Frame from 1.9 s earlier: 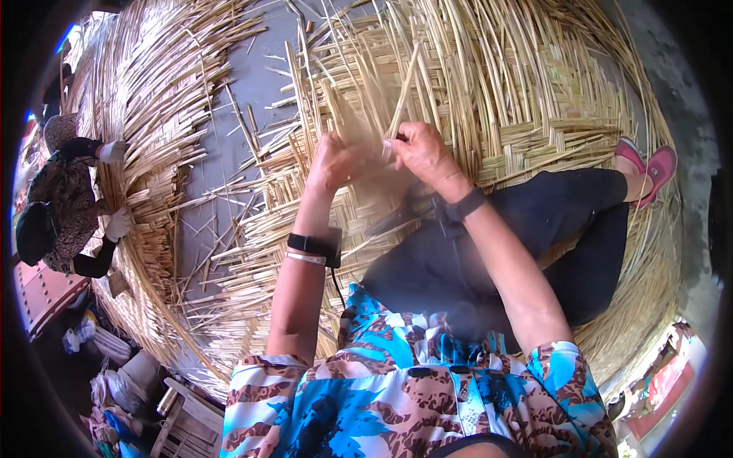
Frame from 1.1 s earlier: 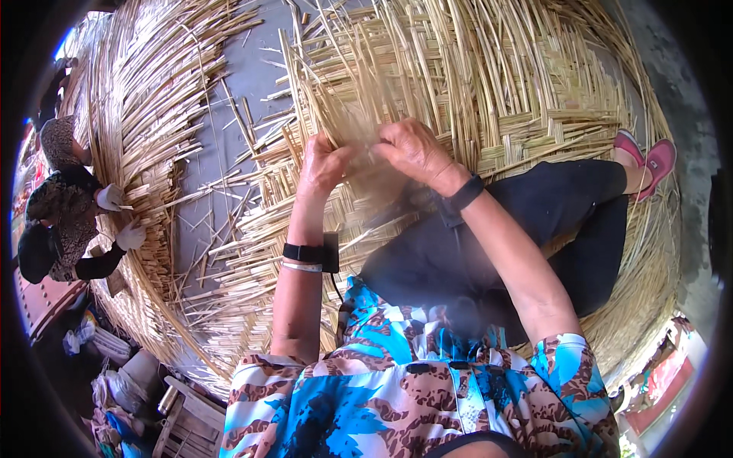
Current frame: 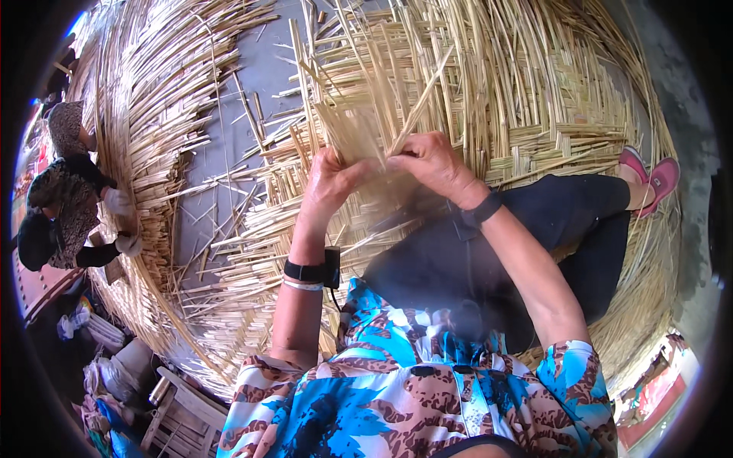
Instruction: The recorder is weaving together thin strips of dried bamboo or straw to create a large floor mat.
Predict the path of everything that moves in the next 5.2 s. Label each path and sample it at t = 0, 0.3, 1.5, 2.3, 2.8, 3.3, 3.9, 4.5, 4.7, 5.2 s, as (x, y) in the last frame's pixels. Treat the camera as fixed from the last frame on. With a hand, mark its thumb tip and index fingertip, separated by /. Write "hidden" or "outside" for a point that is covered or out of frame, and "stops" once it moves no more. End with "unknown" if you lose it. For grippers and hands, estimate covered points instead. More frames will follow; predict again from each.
flat pale reed strip: hidden hidden hidden hidden (400, 39) (398, 30) (397, 48) (405, 25) (402, 32) (400, 22)
left hand: (375, 162)/(381, 155) (378, 164)/(381, 158) (366, 173)/(351, 175) (338, 143)/(336, 134) (371, 123)/(366, 117) (373, 122)/(367, 123) (386, 108)/(375, 105) (400, 119)/(393, 117) (396, 119)/(387, 117) (380, 119)/(372, 117)
right hand: (394, 160)/(392, 153) (392, 157)/(392, 152) (398, 153)/(409, 153) (420, 141)/(419, 136) (433, 122)/(441, 122) (439, 123)/(449, 127) (440, 124)/(449, 131) (441, 125)/(452, 132) (440, 125)/(450, 132) (441, 126)/(446, 127)

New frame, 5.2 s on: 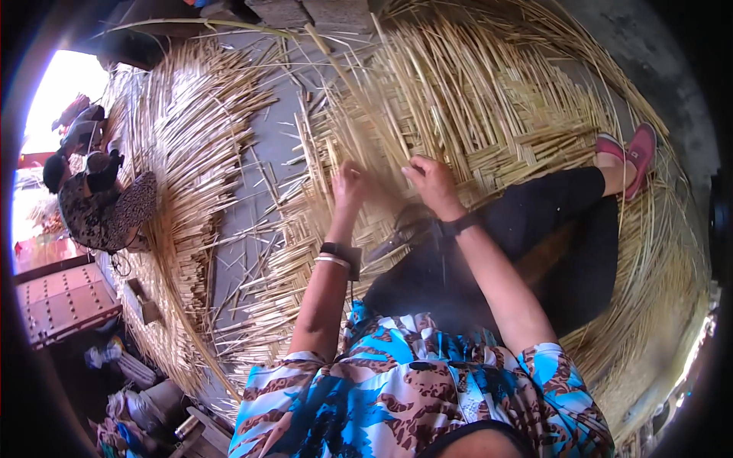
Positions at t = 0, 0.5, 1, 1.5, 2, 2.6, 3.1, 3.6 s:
flat pale reed strip: (357, 94) (363, 97) (378, 90) (375, 99) (391, 88) (382, 85) (512, 203) (349, 198)
left hand: (365, 173)/(359, 172) (369, 162)/(363, 161) (391, 151)/(385, 160) (397, 173)/(399, 165) (403, 157)/(391, 129) (399, 143)/(397, 122) (435, 193)/(442, 162) (304, 197)/(298, 197)
right hand: (405, 168)/(412, 169) (404, 169)/(411, 169) (407, 164)/(417, 168) (403, 162)/(411, 168) (411, 158)/(416, 164) (404, 161)/(408, 162) (405, 186)/(399, 171) (417, 160)/(411, 154)

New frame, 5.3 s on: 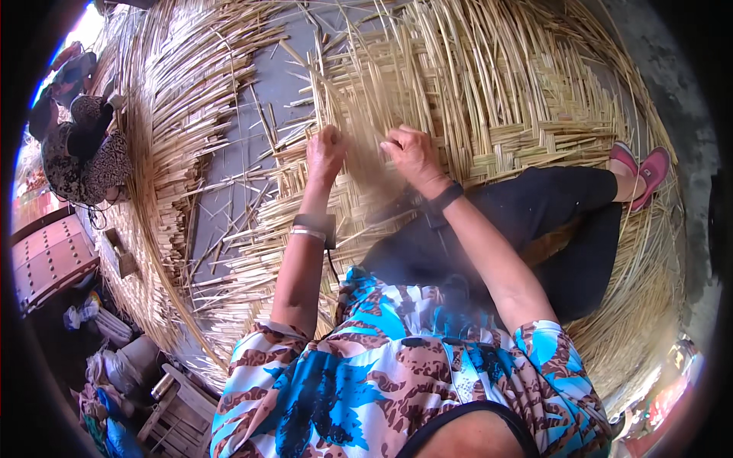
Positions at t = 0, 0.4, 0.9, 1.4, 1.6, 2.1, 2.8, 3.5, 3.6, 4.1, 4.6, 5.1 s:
left hand: (354, 139)/(339, 141) (358, 137)/(352, 135) (378, 119)/(375, 128) (373, 128)/(374, 133) (367, 126)/(366, 130) (372, 126)/(375, 134) (374, 132)/(378, 130) (379, 134)/(376, 136) (381, 132)/(377, 135) (379, 135)/(381, 136) (371, 136)/(372, 135) (363, 143)/(363, 128)

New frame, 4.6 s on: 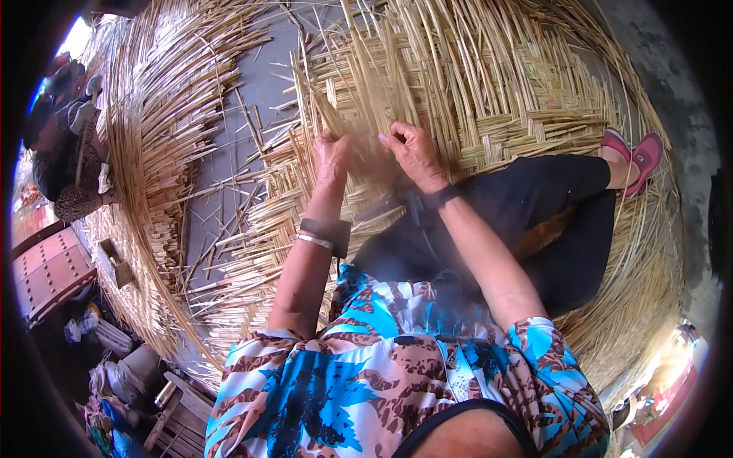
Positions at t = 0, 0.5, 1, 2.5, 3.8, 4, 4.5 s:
long thin reed strip: hidden hidden hidden (312, 237) (312, 237) (331, 237) (333, 324)
left hand: (357, 134)/(358, 132) (348, 141)/(348, 126) (306, 183)/(303, 174) (317, 139)/(314, 148) (266, 215)/(261, 206) (306, 256)/(299, 252) (287, 217)/(283, 218)
right hand: (381, 136)/(391, 142) (380, 142)/(374, 138) (382, 147)/(375, 133) (333, 163)/(341, 161) (347, 165)/(337, 156) (419, 168)/(409, 154) (531, 217)/(534, 200)

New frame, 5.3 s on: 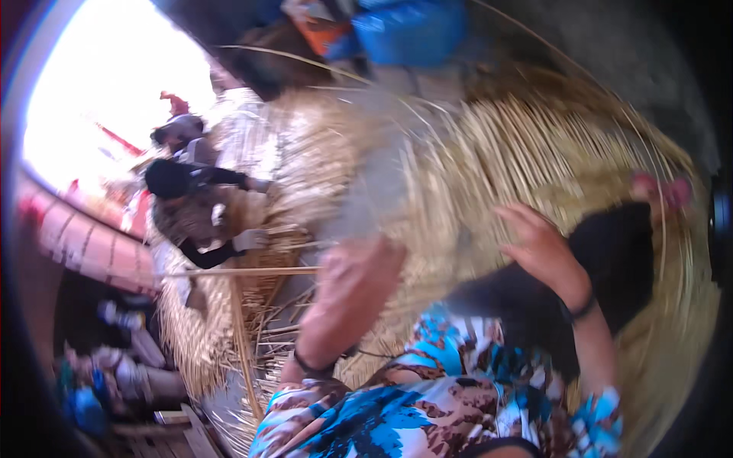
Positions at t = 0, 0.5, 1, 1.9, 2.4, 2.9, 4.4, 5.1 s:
long thin reed strip: (275, 271) (417, 90) (473, 110) (530, 138) (464, 167) (458, 223) (454, 184) (411, 165)
left hand: (383, 272)/(385, 265) (384, 249)/(358, 229) (515, 201)/(515, 177) (469, 192)/(474, 185) (408, 203)/(407, 203) (419, 252)/(417, 252) (431, 207)/(427, 203) (456, 180)/(454, 168)
right hand: (511, 245)/(504, 213) (483, 129)/(495, 107) unknown

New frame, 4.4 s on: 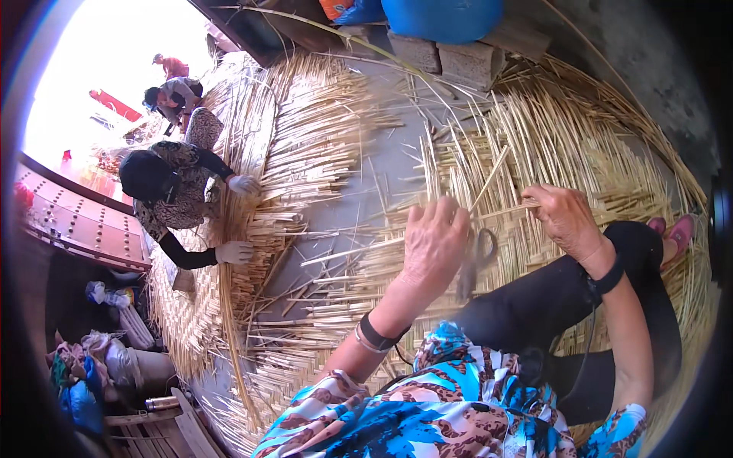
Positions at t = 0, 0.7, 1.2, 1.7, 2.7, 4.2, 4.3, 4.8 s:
long thin reed strip: (498, 213) (443, 186) (459, 203) (626, 239) (610, 203) (558, 171) (552, 176) (527, 195)
left hand: (461, 228)/(458, 222) (492, 197)/(491, 182) (550, 177)/(558, 146) (520, 211)/(527, 186) (532, 201)/(528, 196) (405, 147)/(425, 149) (417, 146)/(435, 149) (498, 194)/(489, 192)
right hand: (535, 206)/(531, 199) (498, 212)/(496, 199) (523, 118)/(519, 117) unknown

